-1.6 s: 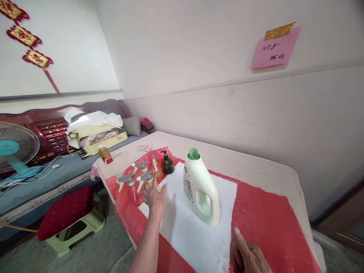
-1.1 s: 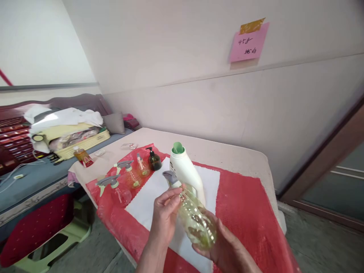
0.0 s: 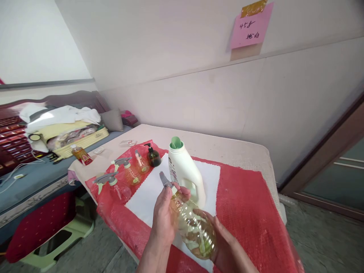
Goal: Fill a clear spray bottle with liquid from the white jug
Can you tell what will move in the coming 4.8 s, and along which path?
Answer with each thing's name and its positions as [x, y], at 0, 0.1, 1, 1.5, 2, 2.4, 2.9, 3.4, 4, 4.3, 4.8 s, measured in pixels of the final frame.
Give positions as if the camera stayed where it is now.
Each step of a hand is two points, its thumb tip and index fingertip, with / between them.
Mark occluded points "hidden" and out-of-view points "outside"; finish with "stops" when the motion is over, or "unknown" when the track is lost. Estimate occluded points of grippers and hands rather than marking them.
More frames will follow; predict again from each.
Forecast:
white detergent jug: [184, 168] [184, 168] [184, 168] [184, 168] [184, 168] [183, 170] [211, 179] [225, 191] [219, 185] stops
clear yellow-green bottle: [194, 227] [191, 231] [183, 234] [178, 223] [163, 204] stops
grey trigger spray head: [166, 181] [167, 181] [139, 181] [126, 181] [127, 178] [132, 177] stops
left hand: [169, 187]/[177, 189] [170, 186]/[177, 189] [139, 180]/[145, 181] [125, 182]/[129, 181] [127, 180]/[134, 180] [133, 178]/[139, 180] stops
right hand: [211, 217]/[193, 210] [207, 226]/[192, 210] [185, 254]/[184, 218] [183, 234]/[189, 211] [172, 209]/[182, 193] [176, 176]/[185, 171] [196, 187]/[213, 160] [209, 197]/[207, 173] [207, 192]/[200, 170] [208, 190]/[199, 169] [208, 189]/[198, 169]

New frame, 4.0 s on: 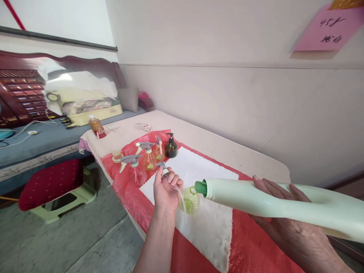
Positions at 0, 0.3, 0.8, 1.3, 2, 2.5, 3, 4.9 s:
white detergent jug: [279, 203] [281, 203] [279, 201] [278, 200] [278, 199] [278, 198] [278, 198] [239, 177]
right hand: [253, 204]/[256, 180] [252, 202]/[255, 179] [253, 201]/[254, 179] [258, 200]/[253, 178] [258, 199]/[252, 178] [258, 200]/[251, 177] [259, 202]/[250, 177] [233, 178]/[239, 178]

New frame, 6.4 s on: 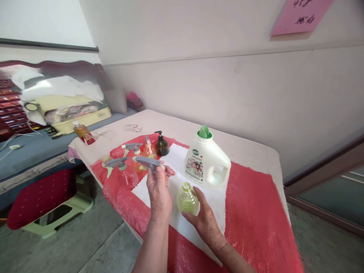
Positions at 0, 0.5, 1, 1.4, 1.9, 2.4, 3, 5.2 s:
clear yellow-green bottle: [188, 199] [228, 211] [242, 233] [228, 217] [221, 213] [223, 215] [222, 218] [247, 165]
grey trigger spray head: [149, 162] [196, 171] [197, 177] [184, 175] [179, 176] [182, 175] [194, 180] [255, 148]
left hand: [159, 166]/[163, 164] [207, 176]/[214, 178] [215, 183]/[215, 188] [204, 179]/[203, 183] [199, 179]/[200, 183] [201, 179]/[202, 183] [219, 186]/[216, 187] [180, 174]/[186, 175]
right hand: [187, 211]/[194, 189] [221, 221]/[227, 196] [250, 218]/[238, 217] [245, 208]/[221, 211] [243, 215]/[221, 204] [244, 228]/[227, 205] [219, 230]/[230, 201] unknown

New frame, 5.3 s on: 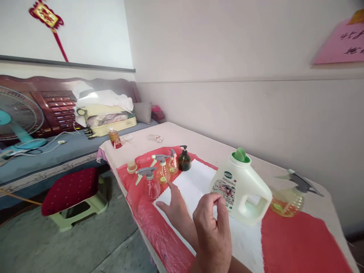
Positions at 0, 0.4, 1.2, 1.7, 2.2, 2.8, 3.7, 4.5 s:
clear pink bottle: [152, 188] [153, 189] [244, 251] outside [254, 261] [247, 258] outside [243, 261]
grey spray head with green trigger: [146, 172] [148, 174] [276, 238] [263, 232] [224, 196] [209, 194] [218, 200] [151, 188]
left hand: [219, 197]/[225, 198] [210, 197]/[216, 194] [246, 215]/[240, 210] [312, 263]/[295, 238] [270, 224]/[260, 216] [244, 209]/[241, 212] [268, 224]/[261, 227] [183, 190]/[192, 193]
right hand: [201, 196]/[190, 187] [209, 202]/[196, 182] [265, 256]/[272, 238] [265, 267]/[268, 247] [298, 261]/[262, 244] outside/[261, 242] outside/[279, 257] outside/[250, 246]

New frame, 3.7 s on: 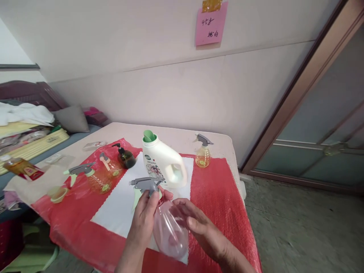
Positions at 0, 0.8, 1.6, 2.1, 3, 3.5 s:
clear pink bottle: [170, 229] [169, 222] [164, 213] stops
grey spray head with green trigger: [148, 184] [75, 210] [96, 195] [100, 193] [104, 191] [101, 193]
left hand: [158, 189]/[163, 192] [85, 199]/[104, 194] [104, 189]/[116, 187] [110, 185]/[121, 186] [112, 185]/[121, 186] [108, 186]/[117, 186]
right hand: [186, 225]/[173, 207] [172, 242]/[170, 208] [204, 151]/[206, 146] [201, 153]/[202, 149] [205, 152]/[208, 147] [170, 173]/[180, 161]

